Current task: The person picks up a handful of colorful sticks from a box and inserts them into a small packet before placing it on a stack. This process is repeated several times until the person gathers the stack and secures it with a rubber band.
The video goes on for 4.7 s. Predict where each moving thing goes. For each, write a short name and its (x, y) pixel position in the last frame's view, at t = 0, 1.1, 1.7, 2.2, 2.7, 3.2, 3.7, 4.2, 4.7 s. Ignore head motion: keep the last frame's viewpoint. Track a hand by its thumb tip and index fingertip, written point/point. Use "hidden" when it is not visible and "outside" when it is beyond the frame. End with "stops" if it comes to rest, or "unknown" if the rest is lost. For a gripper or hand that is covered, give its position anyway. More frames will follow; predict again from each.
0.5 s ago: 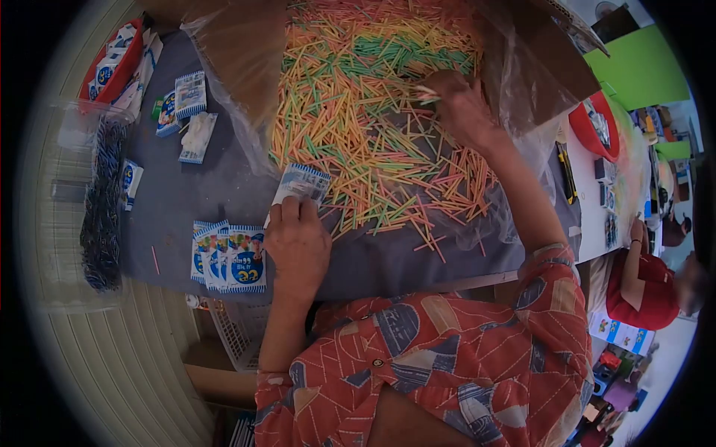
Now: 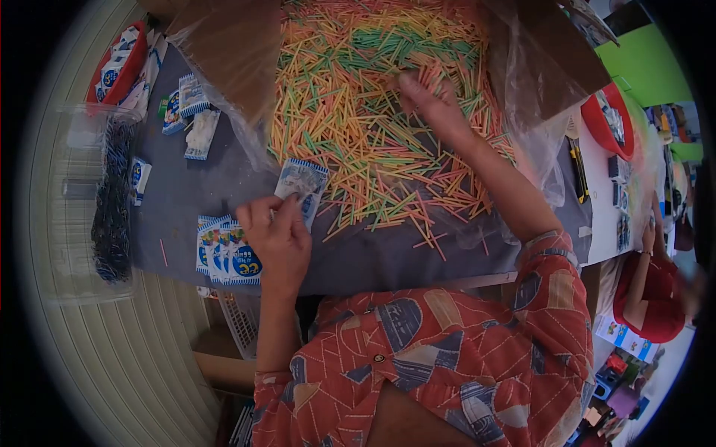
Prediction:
small blue and white packet: (300, 190) (369, 143) (331, 218) (247, 257) stops
small blue and white packet: hidden (288, 202) (288, 202) (288, 202) (295, 189) (296, 190) (295, 188) (320, 177) (339, 171)
handful of colorful sticks: (431, 80) (393, 110) hidden hidden hidden hidden hidden hidden hidden
handful of colorful sticks: hidden hidden hidden hidden (420, 60) (424, 69) (410, 83) (390, 121) (388, 120)
left hand: (299, 211)/(298, 198) (373, 161)/(367, 142) (324, 230)/(318, 208) (278, 231)/(266, 204) (308, 208)/(300, 201) (302, 207)/(299, 204) (294, 203)/(291, 195) (320, 192)/(312, 179) (344, 181)/(335, 168)
right hand: (396, 88)/(400, 95) (378, 112)/(340, 102) (353, 150)/(348, 140) (395, 68)/(392, 57) (407, 69)/(406, 64) (422, 51)/(403, 50) (401, 87)/(394, 57) (400, 72)/(337, 102) (390, 80)/(341, 107)

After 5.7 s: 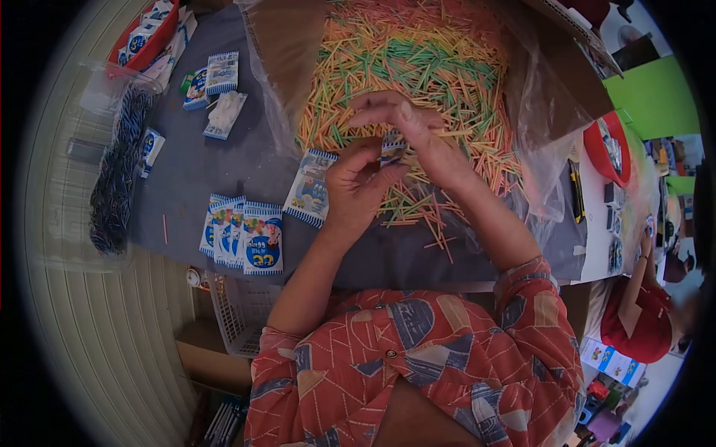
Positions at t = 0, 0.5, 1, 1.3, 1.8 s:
small blue and white packet: (390, 150) (372, 202) (272, 232) (270, 242) (270, 242)
small blue and white packet: (311, 188) (311, 188) (311, 188) (321, 174) (327, 173)
handful of colorful sticks: (407, 132) (405, 204) hidden hidden hidden
left hand: (398, 172)/(390, 147) (379, 210)/(376, 193) (274, 242)/(258, 210) (334, 202)/(328, 180) (329, 192)/(331, 179)
right hand: (405, 105)/(358, 119) (358, 202)/(326, 167) (443, 135)/(429, 97) (432, 132)/(418, 92) (445, 118)/(438, 108)

